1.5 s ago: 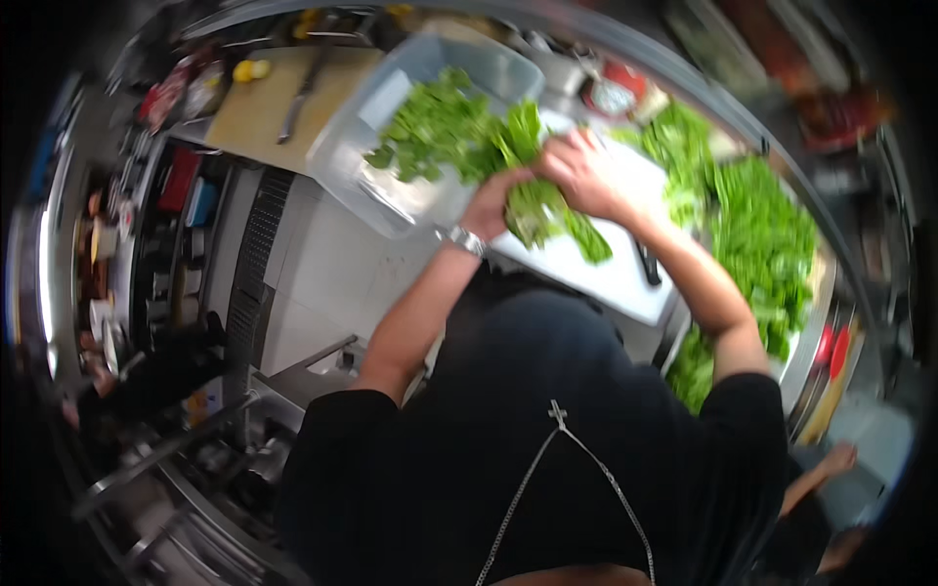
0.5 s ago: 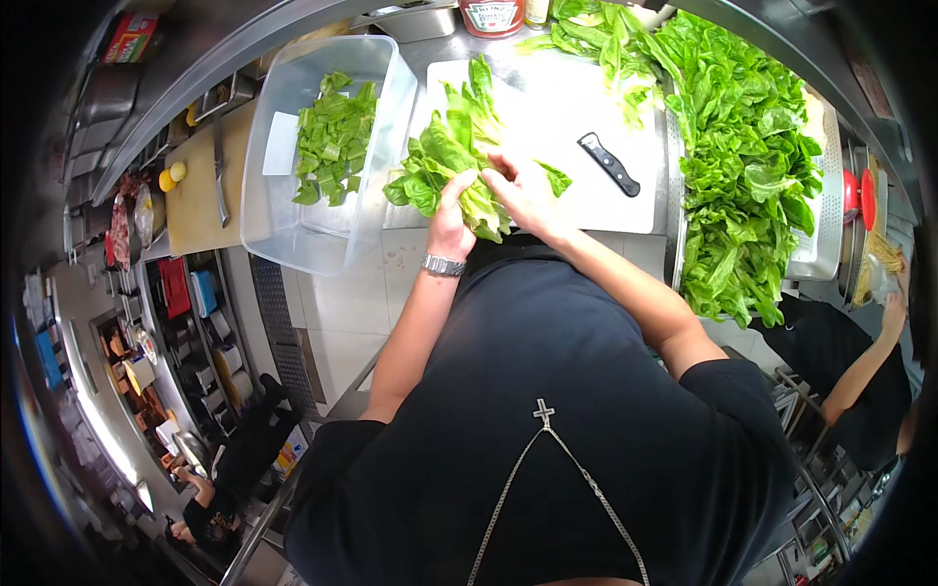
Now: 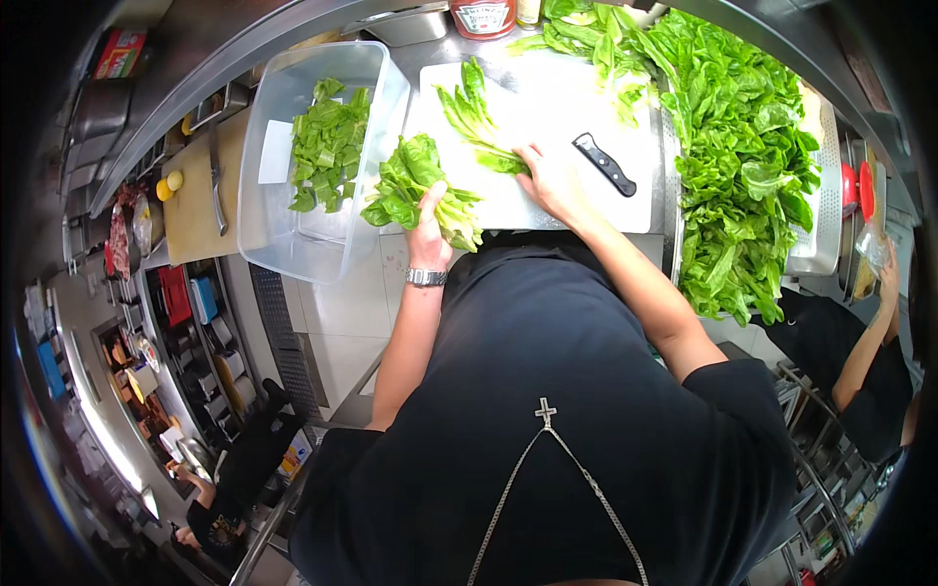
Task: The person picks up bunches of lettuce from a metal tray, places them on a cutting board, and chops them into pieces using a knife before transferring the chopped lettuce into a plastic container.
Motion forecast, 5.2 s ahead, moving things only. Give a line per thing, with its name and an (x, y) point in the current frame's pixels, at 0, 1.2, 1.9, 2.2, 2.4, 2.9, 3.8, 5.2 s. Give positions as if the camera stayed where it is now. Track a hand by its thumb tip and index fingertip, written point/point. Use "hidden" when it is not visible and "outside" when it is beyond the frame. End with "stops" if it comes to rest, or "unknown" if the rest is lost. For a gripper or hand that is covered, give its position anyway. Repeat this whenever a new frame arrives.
bunch of lettuce leaves: (421, 193) (457, 151) (533, 121) (542, 141) (544, 151) (537, 136) (564, 85) (491, 133)
left hand: (437, 187)/(438, 175) (473, 152)/(467, 134) (553, 176)/(502, 112) (517, 112)/(505, 82) (546, 104)/(537, 86) (503, 58)/(505, 47) (463, 164)/(442, 163) (490, 167)/(482, 149)
right hand: (521, 169)/(519, 156) (485, 160)/(491, 114) (518, 174)/(512, 135) (543, 181)/(513, 140) (543, 190)/(513, 142) (560, 184)/(532, 149) (546, 114)/(546, 97) (516, 177)/(513, 118)

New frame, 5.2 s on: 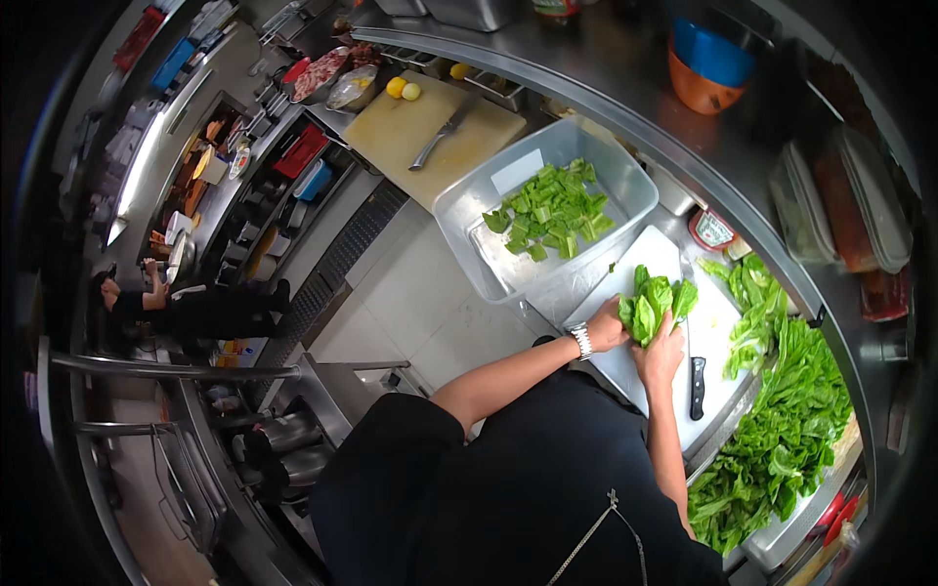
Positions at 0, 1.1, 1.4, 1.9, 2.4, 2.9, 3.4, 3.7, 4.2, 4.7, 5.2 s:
black-handled chef's knife: (693, 349) (693, 349) (693, 349) (694, 339) (707, 354) (672, 375) (707, 353) (693, 347) (665, 343) (657, 333) (670, 328)
bunch of lettuce leaves: (654, 305) (660, 327) (643, 319) (646, 327) (649, 329) (644, 331) (648, 321) stops
left hand: (633, 325)/(640, 310) (649, 337)/(658, 307) (647, 341)/(668, 315) (647, 338)/(661, 320) (655, 338)/(666, 304) (648, 334)/(661, 308) (653, 360)/(666, 299) (662, 342)/(661, 285) (645, 337)/(652, 313) (644, 334)/(654, 317) (632, 363)/(650, 315)
right hand: (638, 346)/(673, 308) (662, 344)/(680, 311) (660, 331)/(668, 312) (684, 383)/(710, 353) (691, 396)/(707, 382) (651, 426)/(670, 400) (691, 386)/(705, 373) (685, 404)/(706, 378) (661, 413)/(677, 379) (654, 377)/(667, 345) (661, 393)/(678, 365)

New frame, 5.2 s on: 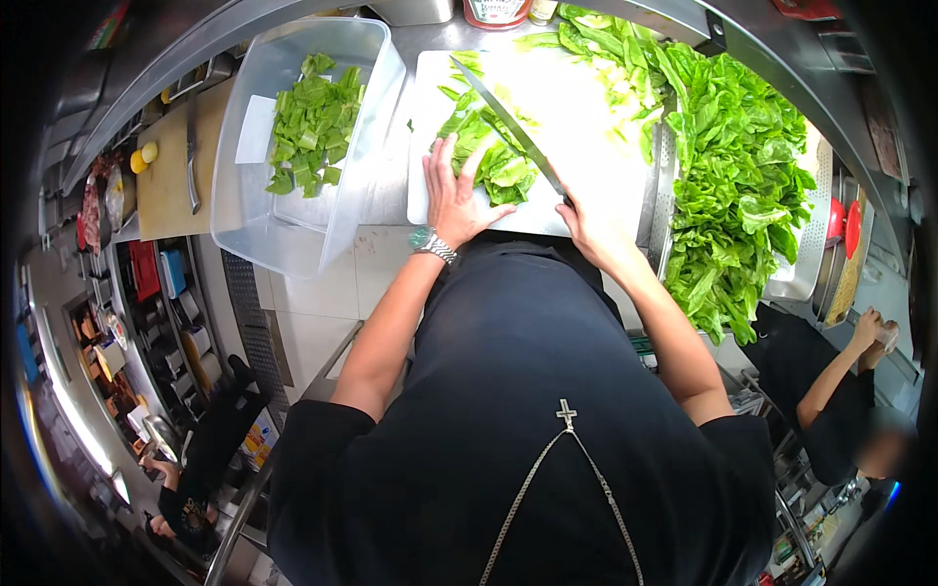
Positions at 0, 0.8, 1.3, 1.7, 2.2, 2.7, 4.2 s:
black-handled chef's knife: (520, 138) (473, 140) (489, 144) (496, 183) (462, 154) (468, 153) (602, 144)
bunch of lettuce leaves: (491, 149) (488, 139) (492, 136) (487, 137) (482, 134) (483, 129) (501, 139)
left hand: (507, 200)/(481, 147) (494, 180)/(478, 153) (485, 184)/(469, 149) (470, 184)/(459, 165) (470, 173)/(466, 163) (467, 191)/(465, 178) (524, 197)/(491, 119)
right hand: (561, 210)/(557, 170) (529, 193)/(504, 155) (527, 207)/(518, 165) (548, 253)/(536, 211) (511, 208)/(493, 167) (512, 210)/(499, 163) (514, 136)/(507, 104)

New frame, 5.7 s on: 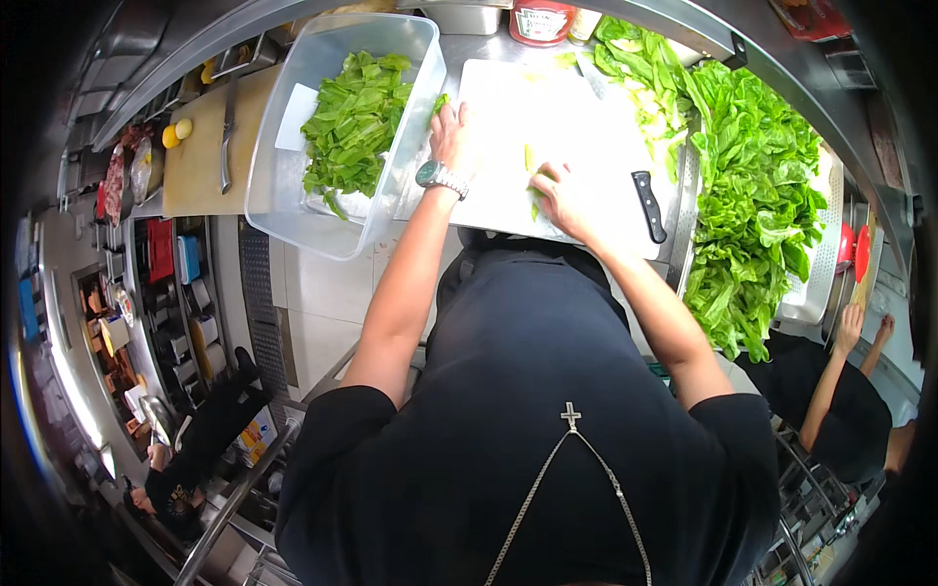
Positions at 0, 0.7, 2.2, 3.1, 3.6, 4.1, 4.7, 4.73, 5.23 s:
left hand: (476, 132)/(466, 104) (434, 176)/(435, 159) (619, 206)/(638, 175) (648, 216)/(648, 184) (685, 300)/(698, 273) (684, 343)/(693, 312) (669, 178)/(646, 161) (667, 177)/(645, 162) (676, 173)/(657, 154)
right hand: (538, 198)/(531, 179) (529, 216)/(525, 187) (749, 319)/(750, 314) (758, 296)/(763, 289) (716, 311)/(727, 309) (699, 296)/(716, 298) (669, 295)/(706, 281) (669, 294)/(705, 280) (680, 274)/(720, 266)

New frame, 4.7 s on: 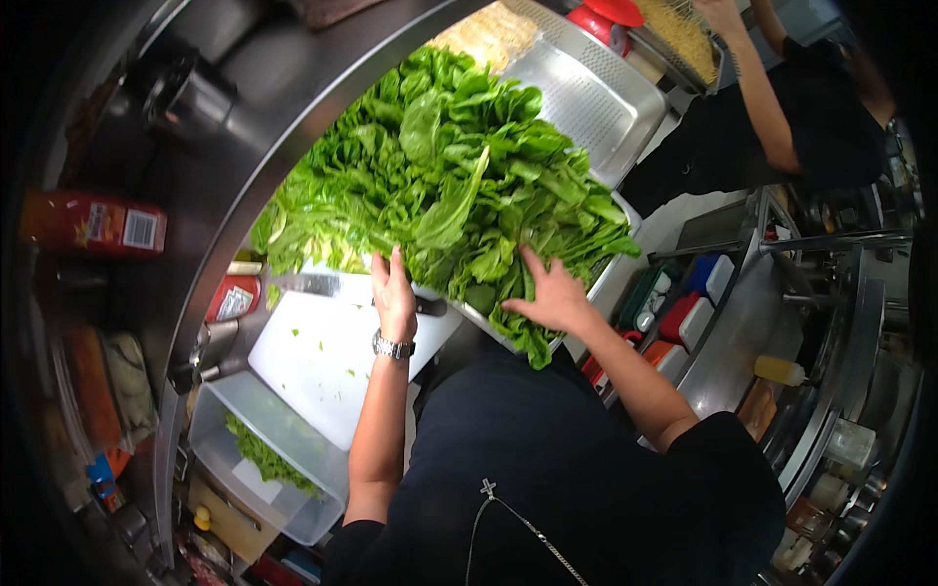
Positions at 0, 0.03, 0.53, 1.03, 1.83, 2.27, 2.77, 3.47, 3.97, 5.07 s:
bunch of lettuce leaves: (525, 305) (525, 305) (525, 305) (525, 305) (510, 288) (456, 270) (305, 358) (307, 379) (312, 370) (271, 359)
left hand: (391, 254)/(379, 254) (392, 253)/(381, 254) (391, 241)/(379, 236) (471, 331)/(457, 302) (492, 320)/(467, 270) (489, 255)/(480, 229) (304, 347)/(301, 320) (305, 371)/(305, 354) (300, 373)/(304, 354) (296, 347)/(300, 332)
right hand: (506, 308)/(526, 247) (504, 309)/(524, 247) (489, 288)/(518, 223) (538, 284)/(546, 231) (524, 258)/(527, 246) (456, 243)/(451, 205) (348, 358)/(327, 308) (328, 369)/(308, 332) (337, 327)/(323, 302) (309, 366)/(314, 342)

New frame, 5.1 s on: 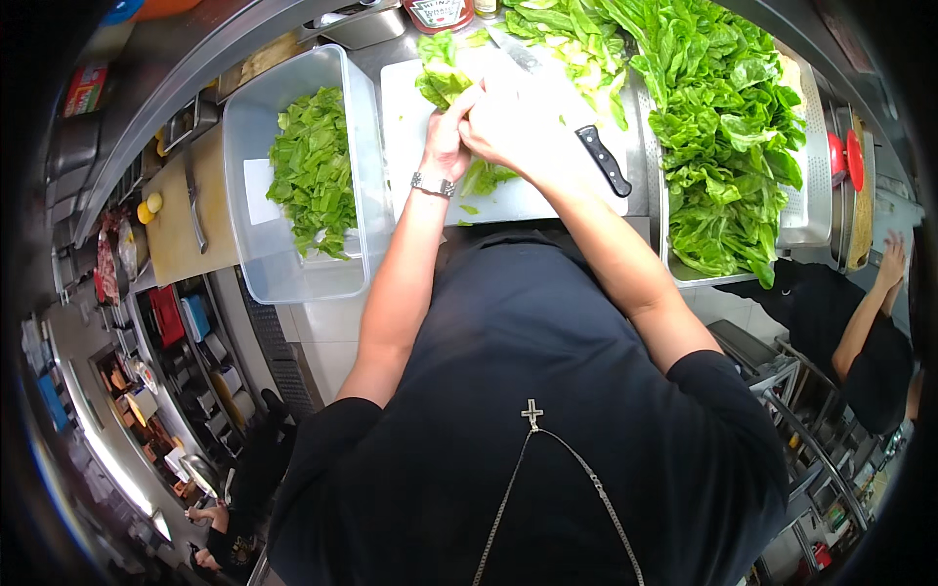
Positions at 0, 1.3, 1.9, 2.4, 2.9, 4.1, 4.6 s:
bunch of lettuce leaves: (451, 76) (490, 145) (541, 110) (571, 118) (531, 103) (489, 109) (402, 146)
handful of lettuce leaves: hidden (708, 210) (708, 210) (708, 210) (699, 212) (796, 217) (502, 119)
left hand: (472, 93)/(480, 87) (476, 174)/(462, 165) (564, 168)/(564, 144) (593, 172)/(592, 154) (553, 145)/(553, 138) (517, 147)/(503, 106) (436, 152)/(422, 138)
right hand: (464, 120)/(485, 107) (706, 237)/(710, 220) (668, 216)/(676, 213) (690, 227)/(692, 197) (701, 225)/(710, 207) (787, 234)/(796, 209) (506, 120)/(513, 75)

